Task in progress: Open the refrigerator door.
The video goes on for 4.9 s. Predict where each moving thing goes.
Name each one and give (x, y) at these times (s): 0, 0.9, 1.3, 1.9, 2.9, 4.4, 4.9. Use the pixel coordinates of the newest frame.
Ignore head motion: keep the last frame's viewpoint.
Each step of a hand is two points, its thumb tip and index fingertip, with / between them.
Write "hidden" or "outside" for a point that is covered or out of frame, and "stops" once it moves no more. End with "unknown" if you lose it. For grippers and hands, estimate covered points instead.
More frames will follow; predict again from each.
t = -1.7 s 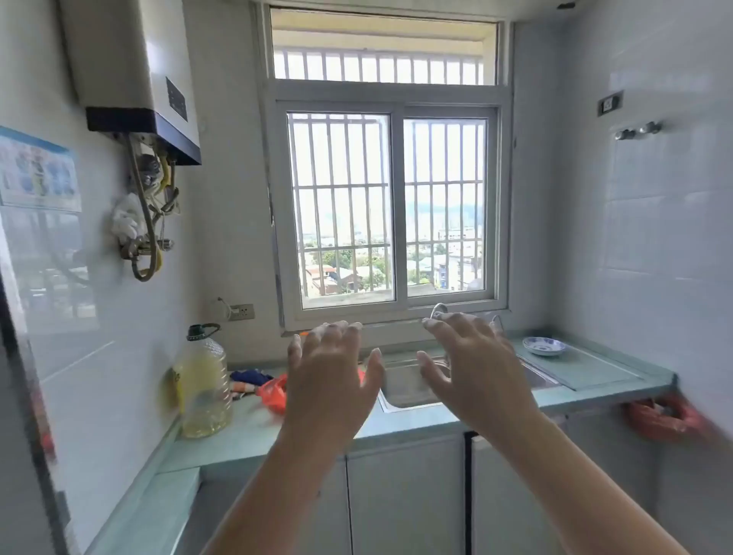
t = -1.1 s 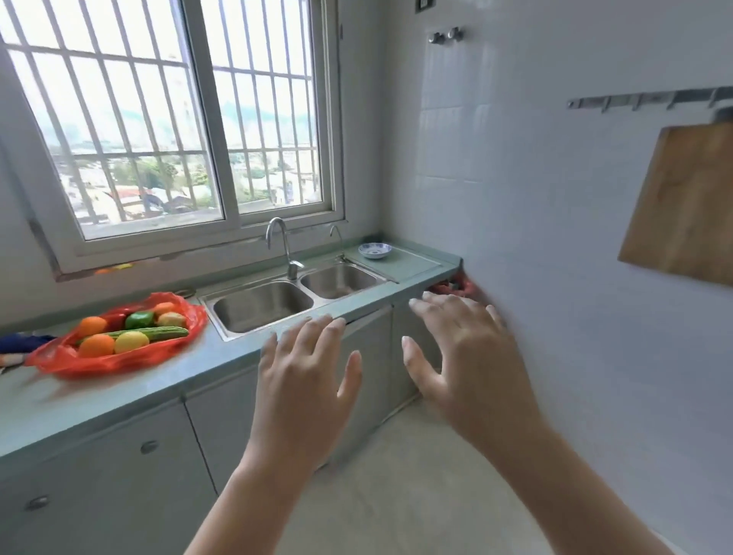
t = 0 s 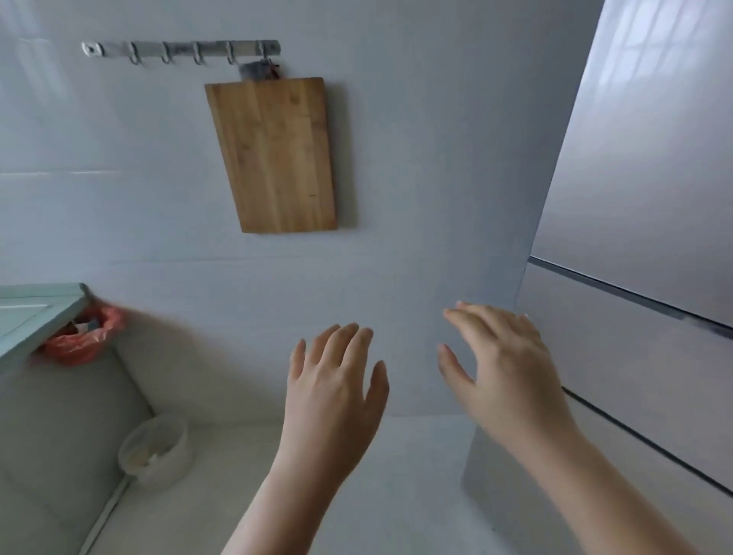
upper refrigerator door: (651, 155) (651, 155) (651, 155) (669, 121) (644, 141) outside outside
left hand: (377, 362)/(365, 338) (448, 234)/(452, 227) (487, 212)/(491, 207) (497, 206)/(503, 204) (489, 229)/(502, 228) (625, 380)/(684, 373) outside
right hand: (446, 341)/(452, 319) (490, 222)/(501, 213) (518, 186)/(526, 175) (543, 178)/(563, 180) (532, 195)/(538, 201) outside outside

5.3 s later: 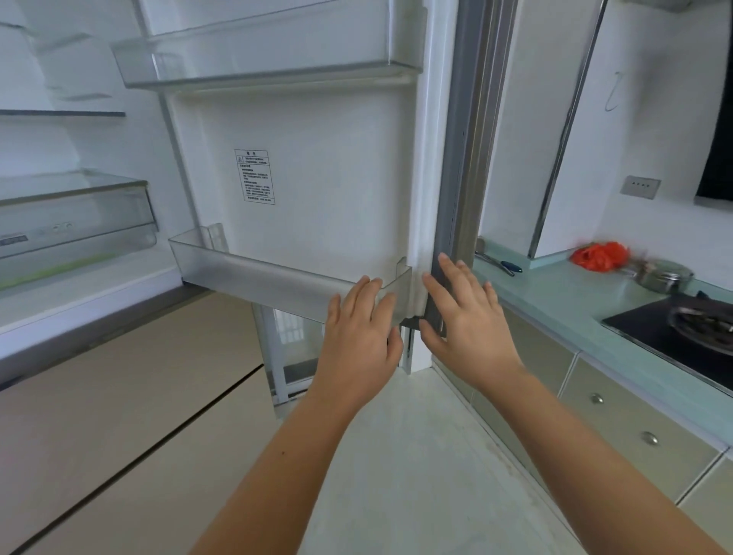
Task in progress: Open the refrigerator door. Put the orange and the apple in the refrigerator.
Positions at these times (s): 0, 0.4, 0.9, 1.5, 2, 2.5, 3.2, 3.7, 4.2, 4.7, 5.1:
upper refrigerator door: (326, 160) (309, 149) stops
left hand: (392, 325)/(387, 303) (412, 317)/(408, 293) (431, 335)/(430, 313) outside/(635, 524) unknown
right hand: (425, 328)/(429, 281) (442, 321)/(448, 279) (464, 356)/(475, 315) outside unknown

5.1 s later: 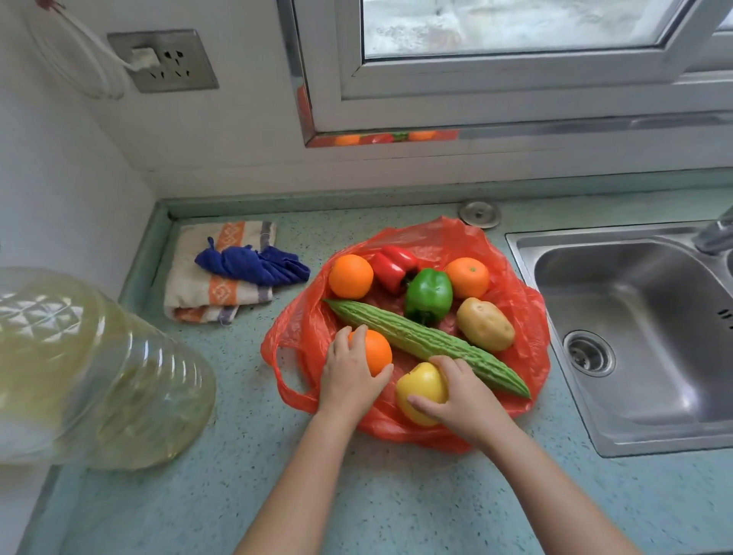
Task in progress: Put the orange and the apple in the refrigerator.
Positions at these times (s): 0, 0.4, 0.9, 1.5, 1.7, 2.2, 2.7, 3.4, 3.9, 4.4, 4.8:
orange: (368, 352) (365, 352) (395, 349) (710, 491) outside hidden hidden hidden hidden hidden hidden
yellow apple: (421, 392) (426, 393) (483, 368) outside outside hidden hidden hidden hidden hidden hidden
left hand: (391, 359)/(361, 318) (387, 358)/(355, 318) (420, 350)/(384, 303) outside/(717, 433) outside unknown
right hand: (404, 394)/(425, 351) (408, 399)/(432, 351) (457, 384)/(496, 325) outside outside unknown

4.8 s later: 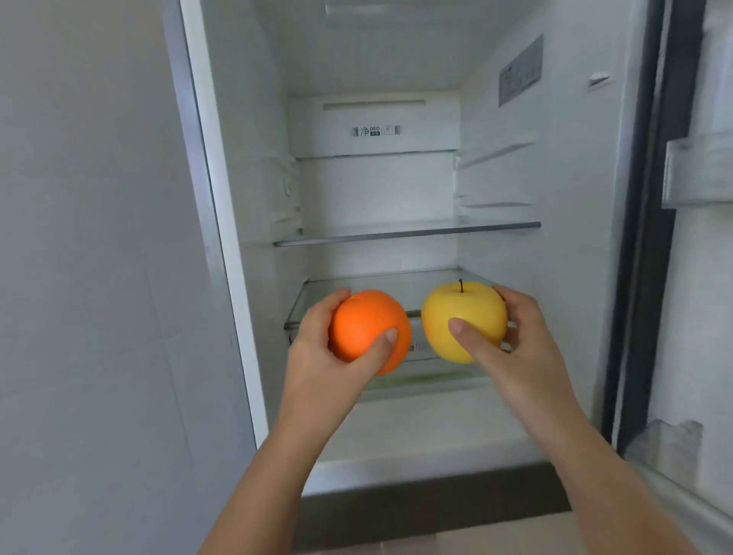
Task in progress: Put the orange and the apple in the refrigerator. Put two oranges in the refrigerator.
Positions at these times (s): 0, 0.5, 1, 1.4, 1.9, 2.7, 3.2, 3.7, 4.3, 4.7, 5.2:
orange: (370, 332) (367, 295) (351, 279) (345, 276) (345, 275) (345, 274) (345, 274) (345, 274) hidden hidden hidden
yellow apple: (464, 322) (431, 289) (395, 268) (384, 262) (384, 271) (384, 270) (384, 270) (384, 270) hidden hidden hidden
left hand: (392, 337)/(357, 289) (383, 293)/(353, 263) (367, 276)/(335, 254) (359, 274)/(334, 255) (359, 278)/(334, 266) (357, 278)/(320, 261) (350, 325)/(341, 313) (273, 462)/(264, 441) unknown
right hand: (453, 321)/(486, 282) (422, 283)/(446, 262) (385, 263)/(404, 247) (376, 255)/(388, 248) (378, 265)/(396, 254) (386, 262)/(406, 244) (373, 310)/(376, 300) (314, 438)/(313, 414) outside unknown

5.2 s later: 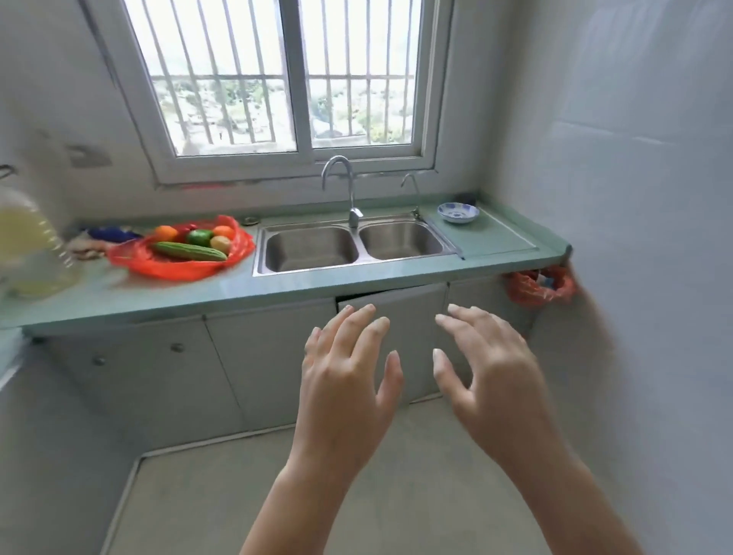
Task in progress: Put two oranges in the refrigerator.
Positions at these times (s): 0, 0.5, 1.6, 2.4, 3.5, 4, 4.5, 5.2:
orange: (166, 233) (166, 233) (166, 233) (166, 233) (166, 233) (163, 230) (171, 203) (239, 207)
orange with green stem spot: (223, 232) (223, 232) (223, 232) (223, 232) (219, 233) (220, 232) (212, 200) (260, 205)
left hand: (391, 352)/(383, 324) (257, 289)/(252, 276) (136, 200)/(133, 200) (160, 214)/(157, 210) (172, 233)/(159, 226) (170, 231)/(155, 223) (178, 208)/(165, 192) (235, 212)/(242, 195)
right hand: (439, 351)/(439, 322) (285, 267)/(287, 256) (169, 194)/(168, 187) (206, 208)/(207, 204) (211, 235)/(214, 229) (211, 235)/(216, 227) (204, 203)/(207, 190) (245, 199)/(265, 191)

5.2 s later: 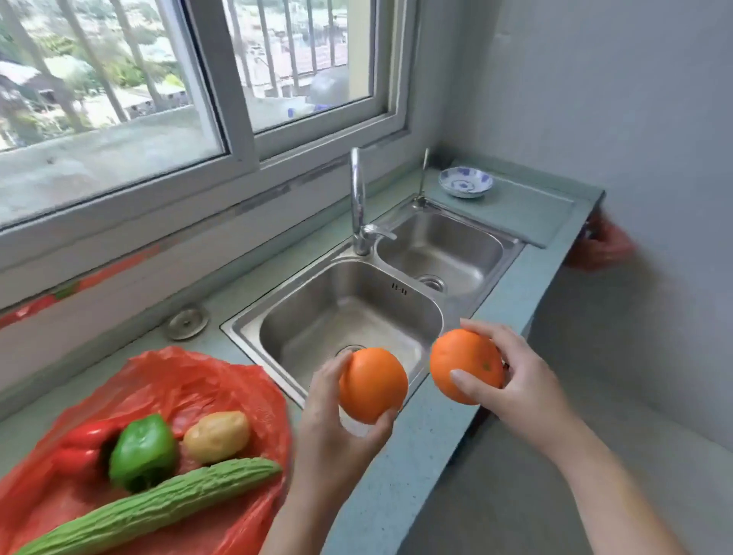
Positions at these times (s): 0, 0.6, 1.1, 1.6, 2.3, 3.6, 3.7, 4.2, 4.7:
orange: (372, 385) outside outside outside hidden hidden hidden hidden hidden
orange with green stem spot: (466, 366) outside outside hidden hidden hidden hidden hidden hidden
left hand: (396, 413)/(360, 349) outside outside outside unknown
right hand: (454, 381)/(454, 323) outside outside unknown

